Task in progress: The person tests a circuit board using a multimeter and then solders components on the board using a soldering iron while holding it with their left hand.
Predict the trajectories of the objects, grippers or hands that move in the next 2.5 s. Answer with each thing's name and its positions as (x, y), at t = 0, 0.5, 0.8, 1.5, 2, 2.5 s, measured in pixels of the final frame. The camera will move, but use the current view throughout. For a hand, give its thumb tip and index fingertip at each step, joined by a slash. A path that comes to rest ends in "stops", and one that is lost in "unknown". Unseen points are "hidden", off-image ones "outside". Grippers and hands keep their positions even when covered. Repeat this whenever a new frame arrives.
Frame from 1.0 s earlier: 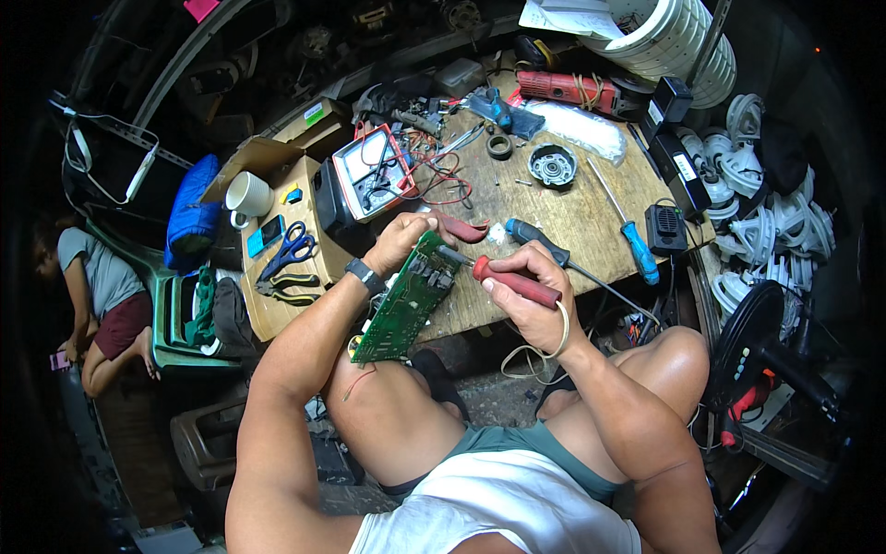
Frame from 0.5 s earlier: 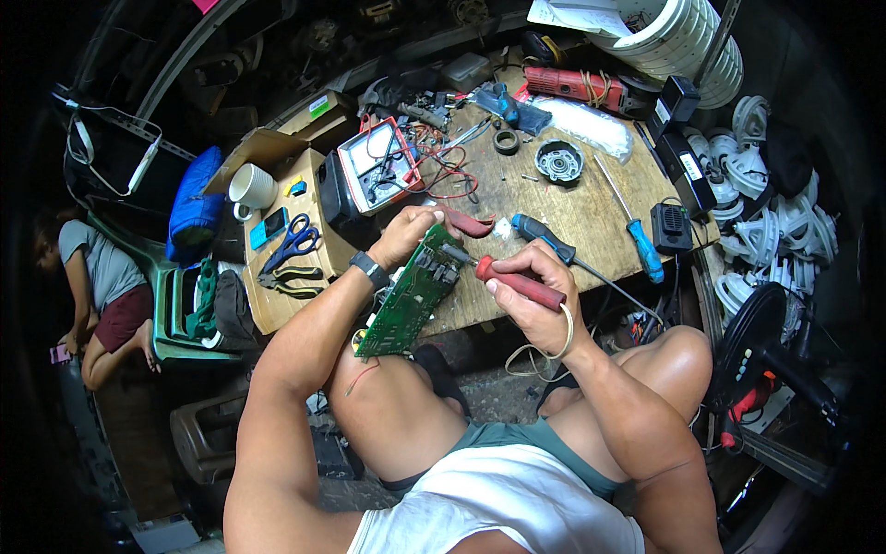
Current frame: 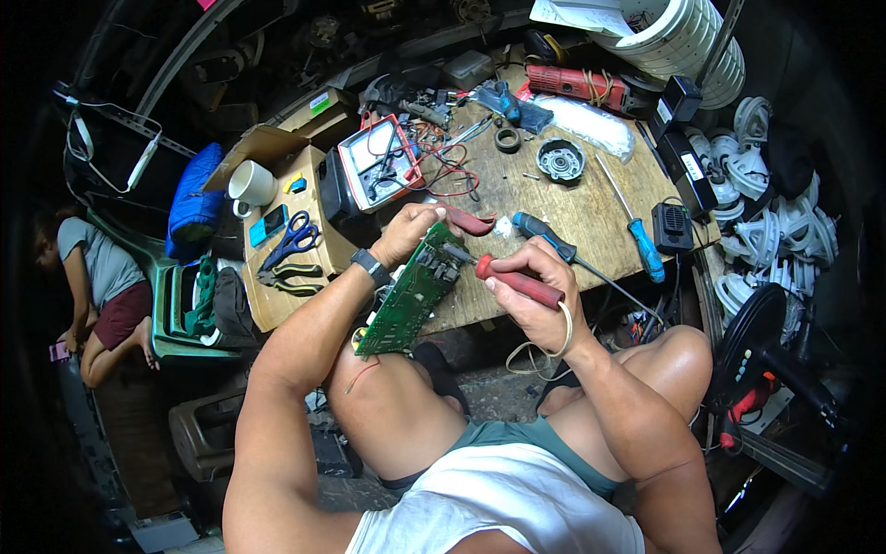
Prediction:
red-handled soldering iron: (507, 276) (493, 297) (487, 298) (482, 293) (537, 217) (487, 180)
left hand: (442, 210)/(450, 231) (445, 207)/(446, 234) (448, 208)/(450, 235) (434, 195)/(455, 222) (403, 195)/(420, 219) (379, 226)/(383, 215)
right hand: (494, 286)/(499, 272) (491, 303)/(487, 287) (489, 308)/(486, 291) (480, 299)/(478, 279) (523, 229)/(518, 205) (493, 201)/(482, 188)

